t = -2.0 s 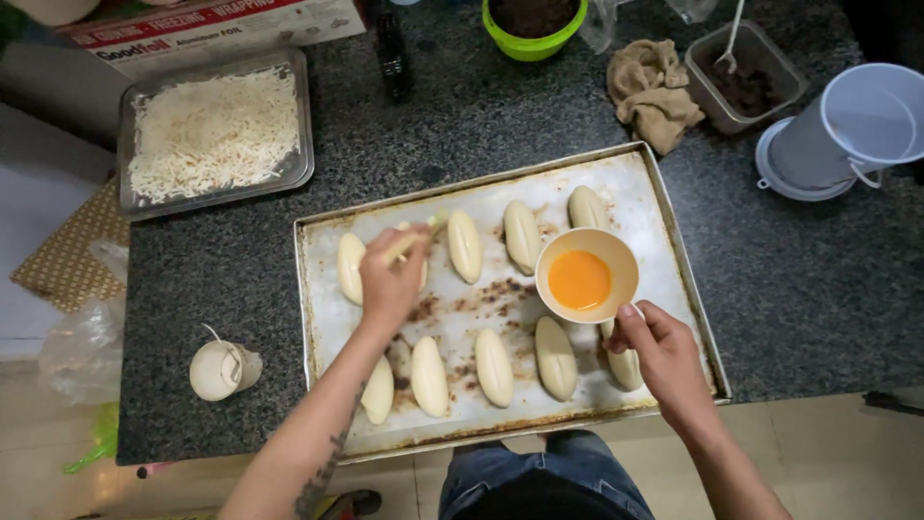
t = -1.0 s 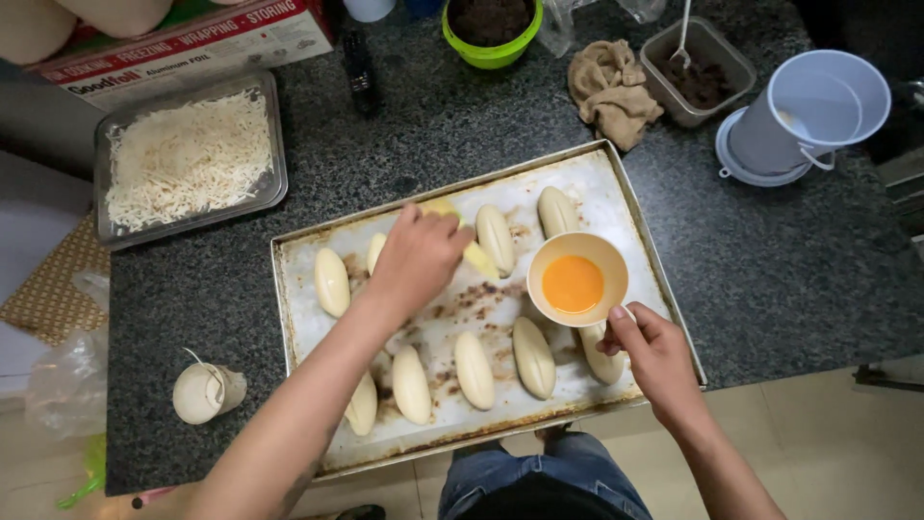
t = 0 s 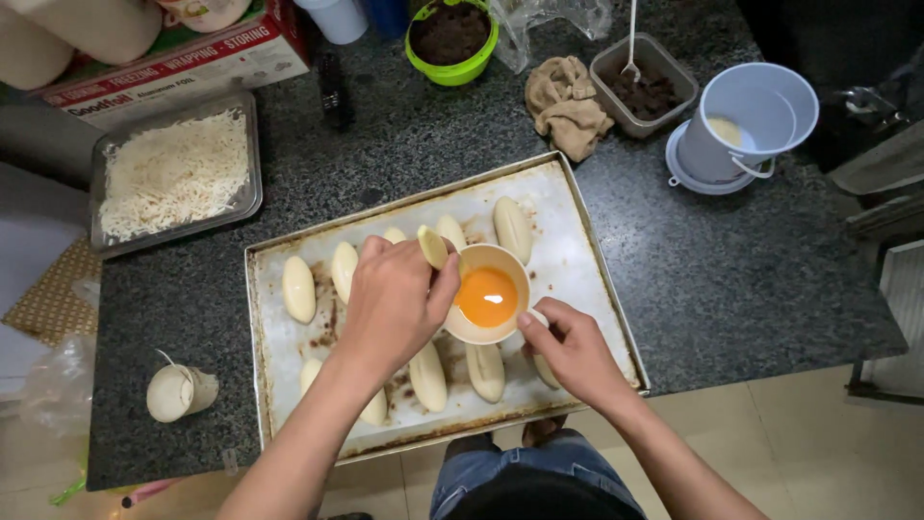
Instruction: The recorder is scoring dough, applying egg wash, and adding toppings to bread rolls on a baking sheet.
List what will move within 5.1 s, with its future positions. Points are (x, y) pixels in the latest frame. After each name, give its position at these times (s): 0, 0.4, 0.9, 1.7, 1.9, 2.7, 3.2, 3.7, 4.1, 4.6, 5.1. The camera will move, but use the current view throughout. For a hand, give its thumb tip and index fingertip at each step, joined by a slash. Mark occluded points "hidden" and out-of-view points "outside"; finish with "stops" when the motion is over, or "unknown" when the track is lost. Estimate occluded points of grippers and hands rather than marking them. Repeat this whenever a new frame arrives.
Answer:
cream cup of egg wash: (484, 293) (482, 291) (569, 279) (581, 275) (578, 271) (586, 280) (597, 273) (585, 279) (570, 290) (610, 283) (682, 271)
yellow and green pastry brush: (437, 253) (451, 287) (456, 225) (479, 310) (437, 288) (458, 235) (479, 254) (504, 250) (552, 248) (519, 219) (558, 295)
left hand: (457, 259)/(453, 267) (453, 271)/(447, 262) (457, 227)/(459, 232) (473, 311)/(466, 314) (431, 297)/(445, 278) (453, 228)/(450, 239) (466, 246)/(464, 251) (543, 258)/(554, 251) (570, 254)/(555, 265) (547, 220)/(544, 224) (555, 292)/(555, 302)
right hand: (521, 323)/(524, 348) (517, 319)/(522, 346) (607, 311)/(594, 332) (618, 311)/(607, 337) (613, 309)/(602, 332) (620, 319)/(605, 338) (637, 311)/(627, 331) (626, 304)/(624, 330) (611, 317)/(620, 345) (646, 311)/(640, 332) (725, 303)/(714, 324)

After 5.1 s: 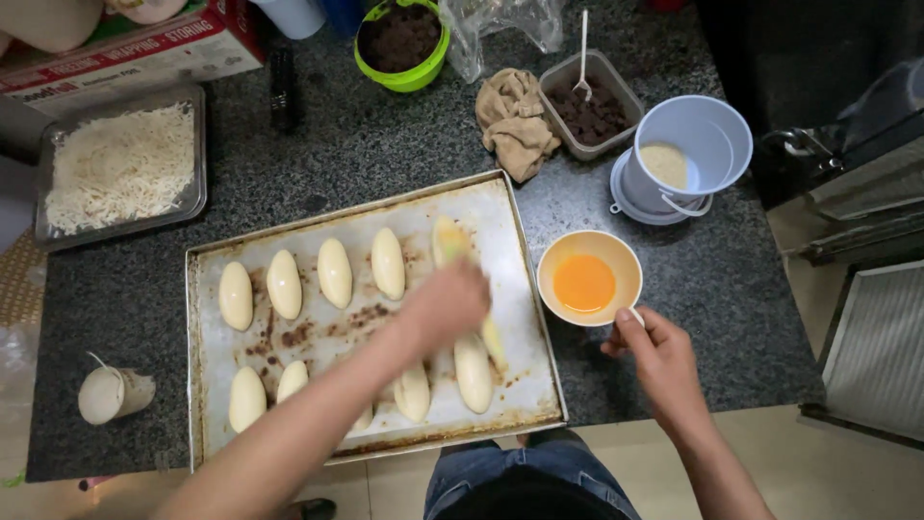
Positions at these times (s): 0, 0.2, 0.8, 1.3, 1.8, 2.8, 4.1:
cream cup of egg wash: (589, 279) (582, 282) (582, 280) (584, 284) (587, 281) (444, 308) (344, 398)
yellow and green pastry brush: (474, 296) (482, 300) (402, 241) (444, 226) (483, 269) (376, 278) (267, 423)
left hand: (470, 293)/(471, 303) (470, 302)/(474, 306) (418, 242)/(420, 225) (460, 232)/(463, 231) (474, 263)/(483, 265) (396, 281)/(389, 301) (262, 419)/(269, 420)
right hand: (624, 312)/(614, 332) (617, 315)/(607, 336) (617, 317)/(606, 335) (619, 321)/(607, 341) (622, 318)/(612, 340) (480, 330)/(487, 355) (374, 432)/(369, 462)

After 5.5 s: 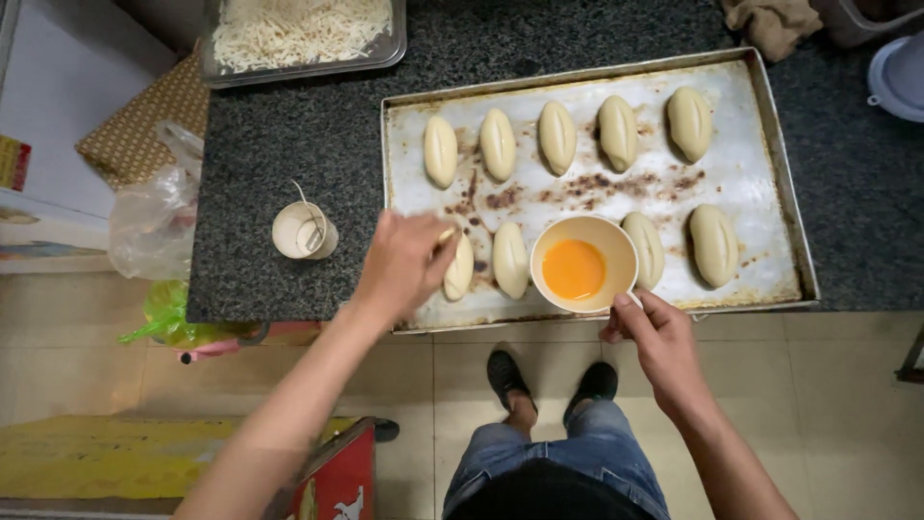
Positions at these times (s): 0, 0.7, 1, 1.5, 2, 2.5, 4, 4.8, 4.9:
cream cup of egg wash: (583, 264) (547, 278) (529, 290) (539, 288) (623, 279) (612, 279) (626, 284) (602, 298) (597, 303)
yellow and green pastry brush: (446, 235) (471, 252) (500, 249) (482, 271) (507, 289) (503, 303) (518, 263) (564, 272) (578, 267)
left hand: (457, 245)/(453, 250) (500, 256)/(515, 261) (531, 258)/(510, 268) (503, 264)/(506, 255) (499, 275)/(502, 283) (497, 294)/(499, 294) (506, 256)/(511, 259) (595, 284)/(595, 277) (610, 278)/(592, 280)
right hand: (620, 296)/(612, 325) (582, 306)/(583, 332) (568, 321)/(572, 346) (578, 319)/(580, 343) (657, 310)/(650, 342) (646, 310)/(640, 340) (662, 316)/(655, 346) (640, 329)/(636, 360) (636, 335)/(633, 363)

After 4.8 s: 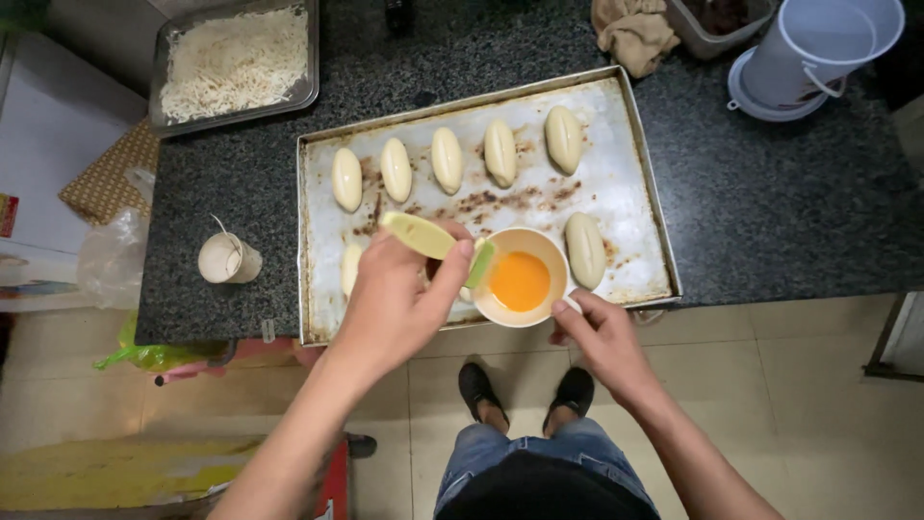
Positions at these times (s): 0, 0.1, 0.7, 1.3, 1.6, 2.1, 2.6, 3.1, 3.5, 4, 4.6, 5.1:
cream cup of egg wash: (518, 277) (513, 282) (526, 291) (598, 273) (599, 272) (596, 271) (586, 262) (598, 260) (571, 262) (533, 273) (592, 262) (634, 255)
yellow and green pastry brush: (439, 244) (458, 241) (492, 292) (496, 267) (510, 346) (485, 343) (481, 350) (503, 303) (470, 222) (508, 221) (480, 209) (520, 361)
left hand: (465, 252)/(470, 247) (483, 247)/(478, 253) (508, 276)/(503, 260) (484, 253)/(486, 256) (492, 334)/(501, 331) (477, 346)/(480, 346) (472, 355)/(492, 349) (495, 302)/(498, 300) (495, 229)/(506, 231) (527, 227)/(502, 250) (499, 217)/(489, 228) (518, 361)/(518, 364)
right hand: (553, 303)/(554, 333) (549, 309)/(550, 336) (563, 320)/(567, 345) (636, 305)/(633, 333) (636, 301)/(632, 330) (631, 300)/(628, 331) (624, 290)/(622, 324) (634, 291)/(628, 319) (605, 292)/(600, 315) (564, 304)/(569, 330) (629, 296)/(622, 317) (667, 289)/(656, 310)

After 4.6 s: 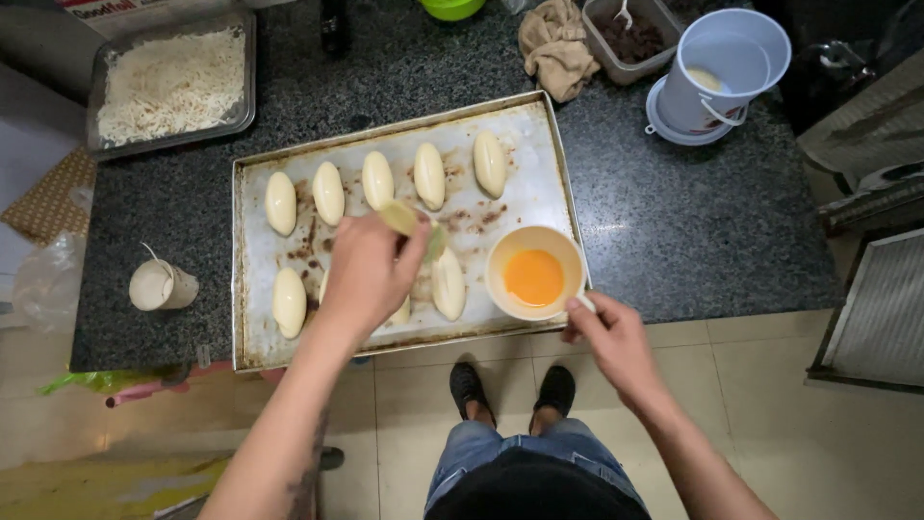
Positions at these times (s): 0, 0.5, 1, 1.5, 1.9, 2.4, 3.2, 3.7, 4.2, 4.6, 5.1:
cream cup of egg wash: (534, 273) (577, 264) (571, 267) (564, 269) (572, 273) (584, 276) (560, 294) (562, 299) (635, 290) (647, 291) (632, 288)
yellow and green pastry brush: (413, 227) (471, 372) (477, 377) (459, 369) (468, 253) (480, 271) (497, 248) (518, 270) (520, 260) (523, 373) (521, 378)
left hand: (431, 234)/(424, 245) (468, 373)/(469, 375) (471, 378)/(476, 377) (461, 372)/(474, 355) (466, 251)/(470, 251) (476, 267)/(477, 268) (521, 255)/(517, 262) (532, 264)/(522, 263) (514, 266)/(515, 259) (519, 367)/(518, 368) (507, 377)/(517, 374)
right hand: (570, 305)/(564, 325) (606, 295)/(596, 317) (603, 298)/(595, 320) (605, 302)/(594, 324) (608, 303)/(603, 329) (613, 308)/(606, 325) (576, 318)/(573, 341) (567, 325)/(571, 352) (635, 319)/(626, 339) (648, 321)/(641, 345) (645, 319)/(635, 336)

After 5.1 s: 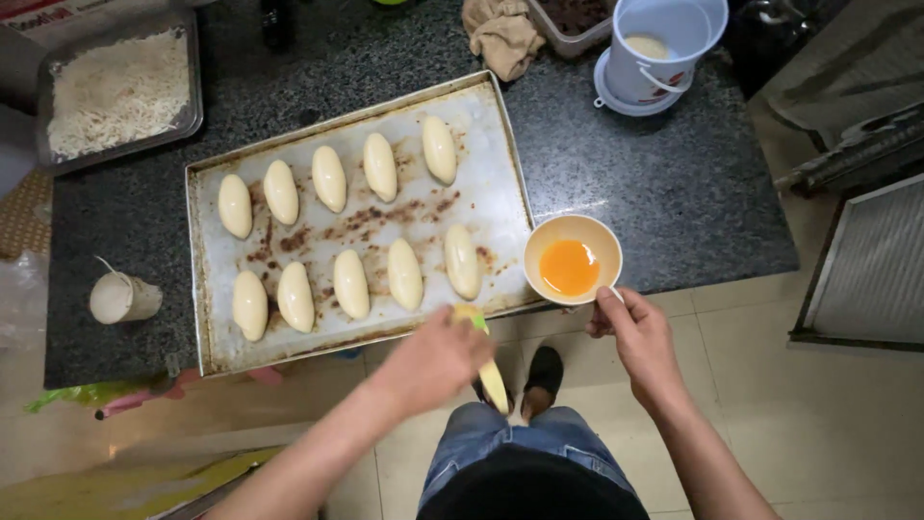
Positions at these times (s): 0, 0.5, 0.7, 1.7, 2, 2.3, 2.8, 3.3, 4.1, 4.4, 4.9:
cream cup of egg wash: (572, 260) (567, 258) (562, 257) (609, 253) (625, 250) (647, 243) (700, 225) (693, 188) stops
yellow and green pastry brush: (484, 358) (469, 358) (457, 254) (479, 331) (472, 332) (495, 290) (702, 221) (691, 190) stops
small light blue plastic bucket: (661, 43) (661, 43) (661, 43) (661, 43) (661, 43) (661, 43) (661, 43) (661, 43) (554, 19) (392, 104) (292, 165)
left hand: (470, 358)/(479, 355) (463, 362)/(481, 350) (466, 262)/(458, 268) (463, 326)/(466, 329) (466, 330)/(468, 334) (493, 300)/(514, 272) (695, 235)/(734, 210) (651, 254)/(710, 211) (316, 193)/(301, 159) (320, 130)/(321, 101) (328, 181)/(329, 191)
right hand: (603, 292)/(595, 310) (604, 290)/(597, 315) (602, 289)/(596, 312) (642, 278)/(636, 303) (656, 272)/(649, 295) (673, 266)/(666, 286) (711, 253)/(700, 274) (763, 104)/(765, 103) (610, 7)/(625, 32) (436, 91)/(456, 105) (323, 152)/(341, 160)

